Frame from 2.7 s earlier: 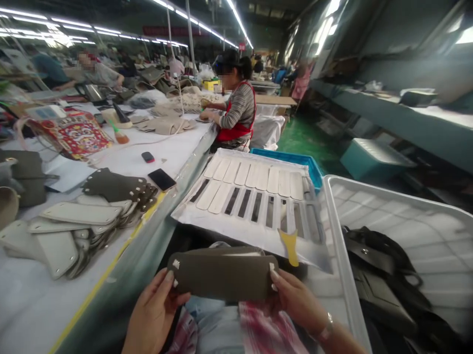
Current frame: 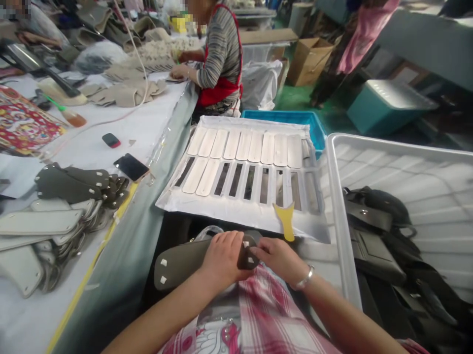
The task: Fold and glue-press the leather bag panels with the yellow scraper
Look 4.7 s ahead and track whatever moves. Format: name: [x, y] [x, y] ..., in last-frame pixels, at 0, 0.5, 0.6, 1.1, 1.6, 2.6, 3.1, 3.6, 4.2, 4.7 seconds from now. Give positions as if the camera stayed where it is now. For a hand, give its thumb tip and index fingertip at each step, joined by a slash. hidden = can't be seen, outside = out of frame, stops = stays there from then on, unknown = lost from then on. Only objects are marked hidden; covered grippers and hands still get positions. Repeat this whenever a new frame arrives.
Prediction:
olive bag base panel with metal studs: [207, 260] [210, 260] [210, 261] [209, 260] [207, 259] [192, 261] [190, 263] [188, 264] [188, 256] [184, 263]
left hand: [253, 271]/[245, 235] [252, 268]/[247, 236] [253, 269]/[247, 236] [254, 269]/[247, 237] [252, 270]/[247, 235] [148, 270]/[146, 278] [149, 271]/[142, 279] [147, 272]/[141, 272] [153, 265]/[141, 272] [149, 269]/[139, 273]
right hand: [254, 248]/[264, 258] [253, 248]/[264, 258] [253, 248]/[263, 258] [253, 248]/[261, 257] [251, 247]/[263, 256] [168, 286]/[162, 249] [168, 286]/[163, 250] [165, 284]/[159, 250] [168, 281]/[161, 250] [152, 285]/[156, 253]

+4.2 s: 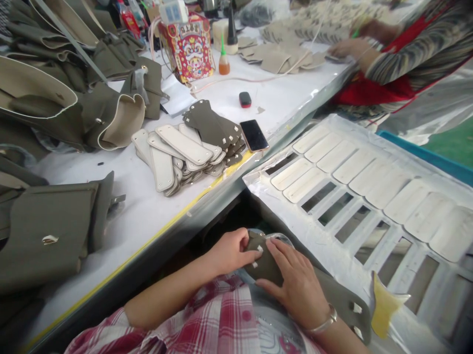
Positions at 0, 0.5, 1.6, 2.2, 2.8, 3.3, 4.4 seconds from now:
olive bag base panel with metal studs: [307, 282] [304, 289] [313, 290] [321, 305] [320, 302] [319, 300] [315, 298]
left hand: [259, 253]/[243, 249] [259, 257]/[241, 248] [260, 257]/[245, 248] [292, 275]/[294, 253] outside/[385, 321] outside/[378, 312] outside/[378, 313]
right hand: [261, 277]/[267, 244] [250, 271]/[261, 242] [250, 272]/[260, 239] [412, 353]/outside [384, 340]/outside [381, 334]/outside [384, 343]/[377, 311]

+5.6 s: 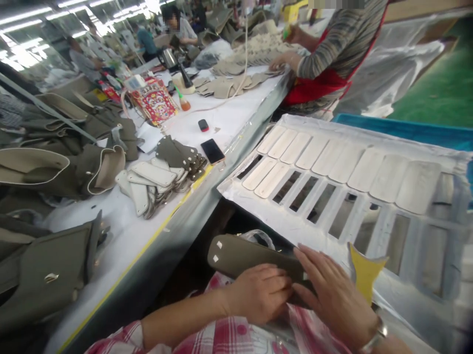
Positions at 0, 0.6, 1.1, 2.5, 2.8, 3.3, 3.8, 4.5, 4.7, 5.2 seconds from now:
olive bag base panel with metal studs: [266, 265] [255, 268] [247, 266] [251, 270] [251, 264] [246, 261] [258, 273] [263, 272] [262, 267] [267, 273]
left hand: [287, 305]/[290, 287] [209, 248]/[203, 254] [206, 247]/[201, 243] [209, 276]/[219, 231] [211, 257]/[217, 235] [207, 243]/[217, 233] [241, 276]/[242, 239] [310, 311]/[312, 274] [316, 310]/[314, 275] [254, 292]/[256, 240]
right hand: [296, 281]/[292, 254] [231, 281]/[238, 244] [225, 279]/[213, 247] [232, 274]/[240, 245] [222, 257]/[234, 239] [215, 245]/[227, 240] [316, 274]/[308, 265] [321, 295]/[310, 272] [323, 293]/[310, 269] [279, 289]/[285, 252]

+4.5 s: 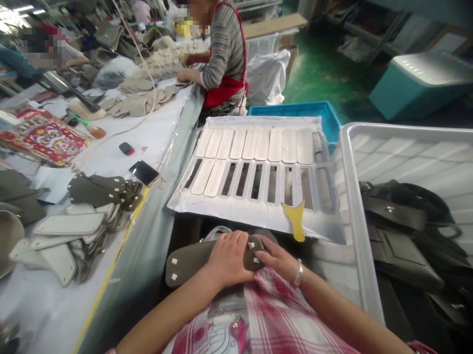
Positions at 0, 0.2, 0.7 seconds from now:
left hand: [255, 269]/[250, 240] [258, 265]/[252, 240] [202, 283]/[198, 237]
right hand: [257, 252]/[250, 239] [257, 249]/[249, 237] [229, 267]/[222, 234]

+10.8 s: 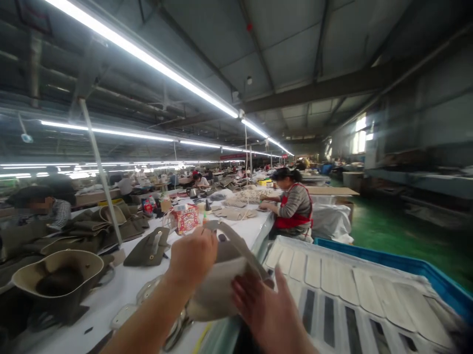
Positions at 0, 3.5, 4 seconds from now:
olive bag body with beige lining: [224, 275] hidden outside

